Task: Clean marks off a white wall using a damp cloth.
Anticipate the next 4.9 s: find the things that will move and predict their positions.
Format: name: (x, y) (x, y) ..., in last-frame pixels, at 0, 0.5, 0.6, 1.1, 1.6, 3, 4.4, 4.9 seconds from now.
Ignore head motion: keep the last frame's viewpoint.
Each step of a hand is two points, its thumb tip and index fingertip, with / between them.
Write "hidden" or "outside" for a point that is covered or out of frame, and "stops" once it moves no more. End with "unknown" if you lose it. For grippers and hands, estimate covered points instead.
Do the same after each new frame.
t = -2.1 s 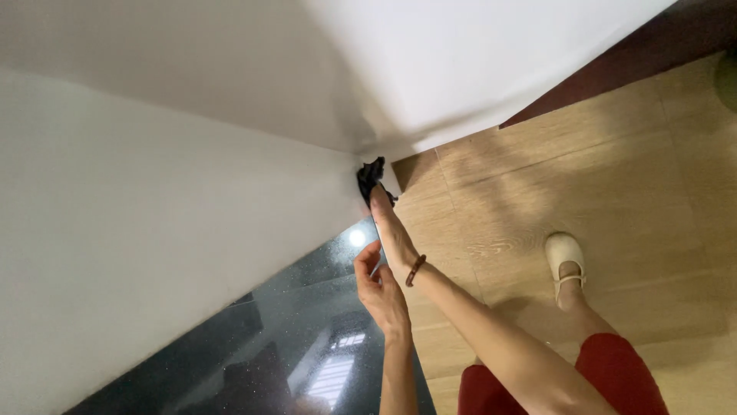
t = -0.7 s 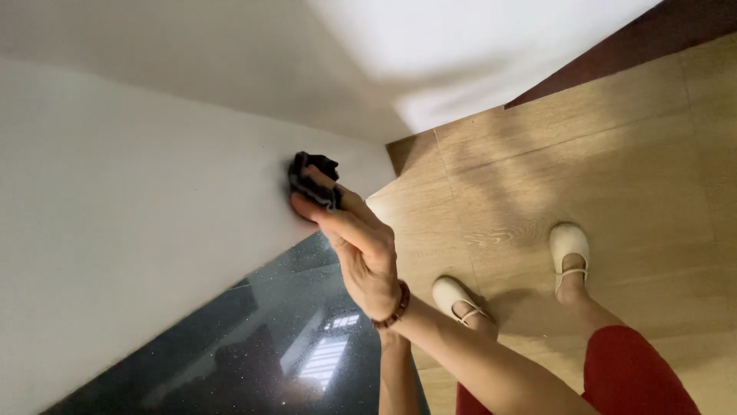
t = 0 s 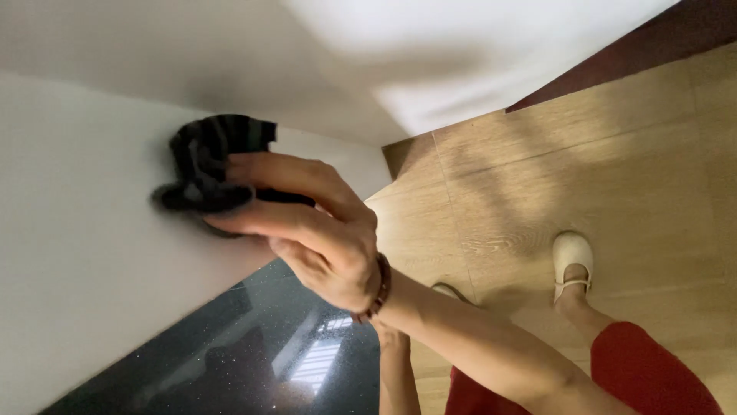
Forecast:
dark striped cloth: (214, 164) (318, 151) (243, 130) (318, 143) (248, 128) (288, 73) (444, 62) (414, 134)
left hand: (377, 248)/(370, 240) (374, 249)/(366, 233) (378, 245)/(365, 235) (345, 232)/(336, 213) (306, 228)/(269, 220) (329, 204)/(308, 186) (360, 189)/(347, 151) (371, 183)/(356, 148)
right hand: (255, 205)/(241, 205) (319, 154)/(313, 129) (257, 153)/(248, 115) (338, 156)/(317, 142) (292, 148)/(261, 127) (311, 88)/(291, 91) (444, 82)/(439, 78) (419, 137)/(412, 137)

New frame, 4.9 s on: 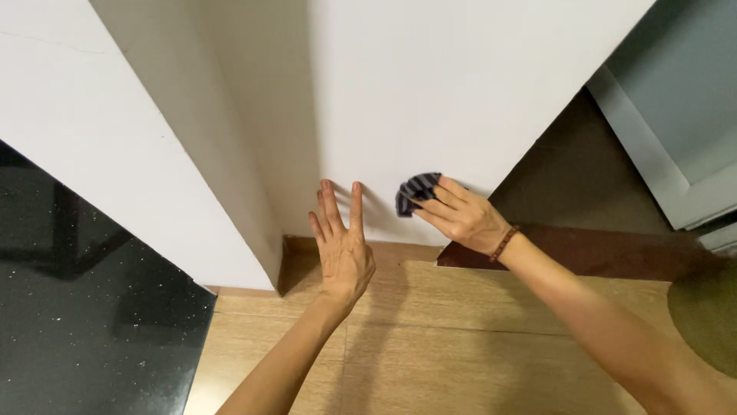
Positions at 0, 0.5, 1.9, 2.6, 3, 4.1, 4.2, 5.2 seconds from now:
dark striped cloth: (418, 193) (568, 72) (540, 71) (452, 91) (390, 217) (342, 111) (346, 107) (331, 218)
left hand: (348, 245)/(352, 185) (345, 244)/(353, 186) (338, 267)/(350, 215) (329, 284)/(353, 235) (329, 289)/(352, 240) (331, 293)/(353, 248) (330, 295)/(353, 250) (320, 305)/(344, 262)
right hand: (423, 198)/(415, 194) (549, 102)/(545, 107) (526, 96)/(527, 87) (435, 125)/(429, 123) (400, 227)/(388, 225) (347, 125)/(346, 118) (340, 138)/(334, 122) (342, 228)/(330, 223)

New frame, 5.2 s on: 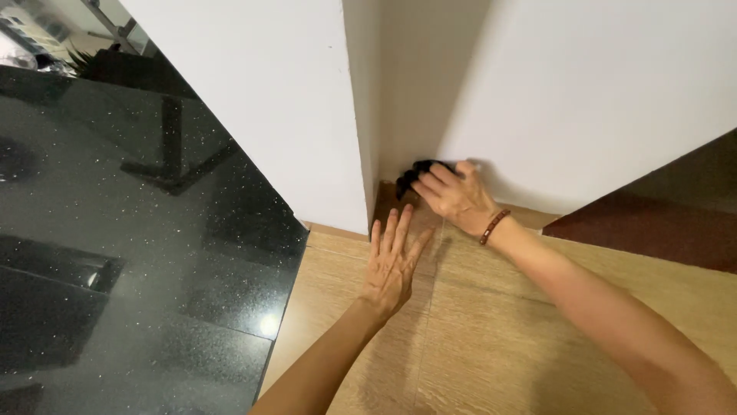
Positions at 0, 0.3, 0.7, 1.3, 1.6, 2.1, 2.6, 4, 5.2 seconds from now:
dark striped cloth: (420, 176) (425, 9) (386, 180) (392, 122) (382, 228) (385, 195) (391, 144) (583, 128) (500, 169)
left hand: (395, 266)/(428, 226) (393, 269)/(433, 228) (395, 275)/(415, 246) (366, 259)/(384, 247) (353, 253)/(373, 239) (361, 256)/(376, 240) (365, 261)/(379, 236) (409, 235)/(427, 214) (403, 255)/(419, 238)
right hand: (431, 189)/(419, 182) outside (392, 183)/(391, 167) (386, 143)/(388, 113) (378, 227)/(383, 208) (387, 207)/(393, 185) (383, 168)/(394, 145) (556, 149)/(555, 135) (515, 174)/(518, 171)

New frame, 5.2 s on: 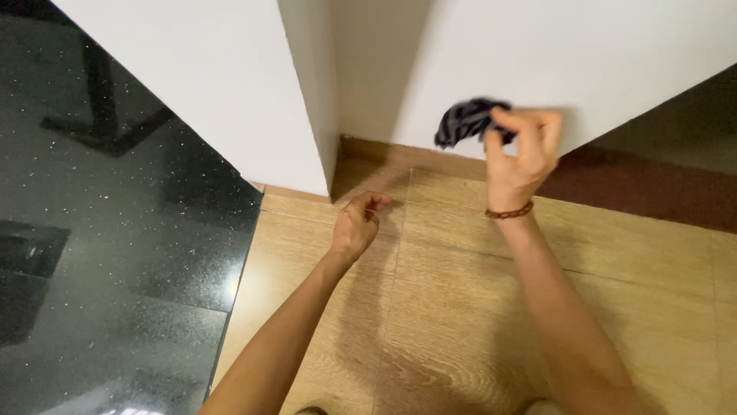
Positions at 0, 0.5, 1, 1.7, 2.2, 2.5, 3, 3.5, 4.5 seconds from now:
dark striped cloth: (473, 121) (446, 157) (446, 170) (486, 174) (466, 200) (613, 155) (524, 181) (591, 132) (364, 148)
left hand: (371, 220)/(388, 201) (380, 220)/(397, 202) (384, 217)/(399, 197) (394, 216)/(410, 195) (452, 203)/(453, 194) (480, 209)/(493, 182) (409, 225)/(415, 202) (395, 226)/(404, 207) (321, 231)/(315, 207)
right hand: (490, 126)/(493, 123) (458, 156)/(456, 152) (453, 164)/(455, 163) (488, 172)/(491, 169) (480, 200)/(475, 182) (597, 160)/(632, 140) (530, 185)/(528, 177) (576, 131)/(583, 124) (366, 150)/(371, 131)

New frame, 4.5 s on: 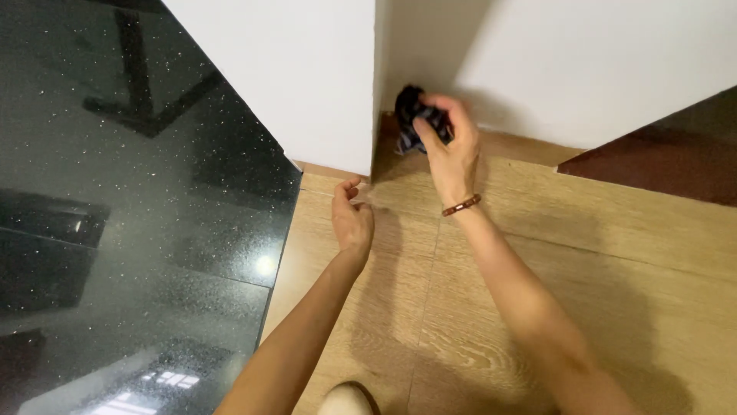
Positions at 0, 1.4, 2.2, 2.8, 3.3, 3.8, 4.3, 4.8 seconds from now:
dark striped cloth: (419, 120) (365, 103) (317, 167) (381, 123) (374, 139) (384, 184) (381, 132) (527, 164)
left hand: (365, 207)/(358, 182) (324, 202)/(313, 165) (296, 213)/(282, 186) (360, 206)/(333, 171) (361, 209)/(330, 173) (362, 207)/(334, 167) (368, 206)/(334, 165) (389, 214)/(357, 167)
right hand: (421, 122)/(428, 101) (361, 108)/(366, 93) (321, 182)/(311, 169) (383, 135)/(383, 109) (384, 153)/(382, 136) (389, 184)/(383, 167) (394, 150)/(386, 141) (528, 173)/(526, 164)

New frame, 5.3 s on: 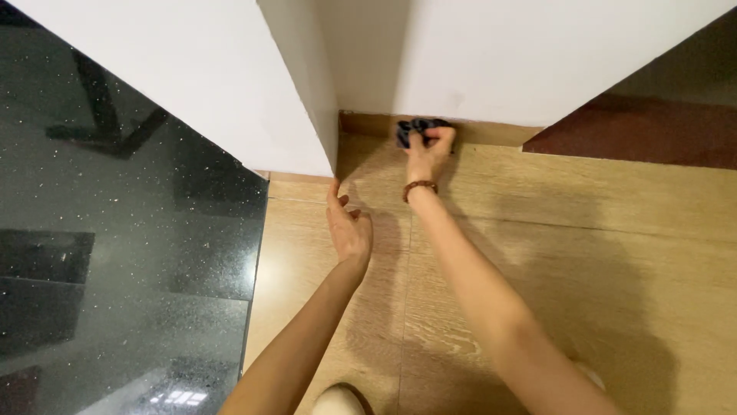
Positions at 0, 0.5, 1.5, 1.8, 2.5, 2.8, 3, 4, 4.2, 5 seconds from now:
dark striped cloth: (421, 131) (514, 140) (459, 140) (410, 127) (491, 142) (409, 142) (358, 128) (361, 153) (357, 191) (390, 152)
left hand: (361, 216)/(334, 180) (363, 217)/(328, 184) (360, 220)/(327, 185) (358, 219)/(332, 186) (362, 215)/(338, 181) (357, 219)/(333, 185) (358, 220)/(337, 188) (351, 223)/(333, 192) (351, 224)/(333, 192) (377, 212)/(361, 179)
right hand: (423, 133)/(437, 131) (518, 139)/(529, 136) (457, 141)/(470, 141) (408, 125)/(423, 128) (481, 143)/(489, 143) (403, 139)/(416, 138) (347, 132)/(357, 136) (361, 178)/(357, 167) (360, 212)/(351, 203) (400, 166)/(390, 153)

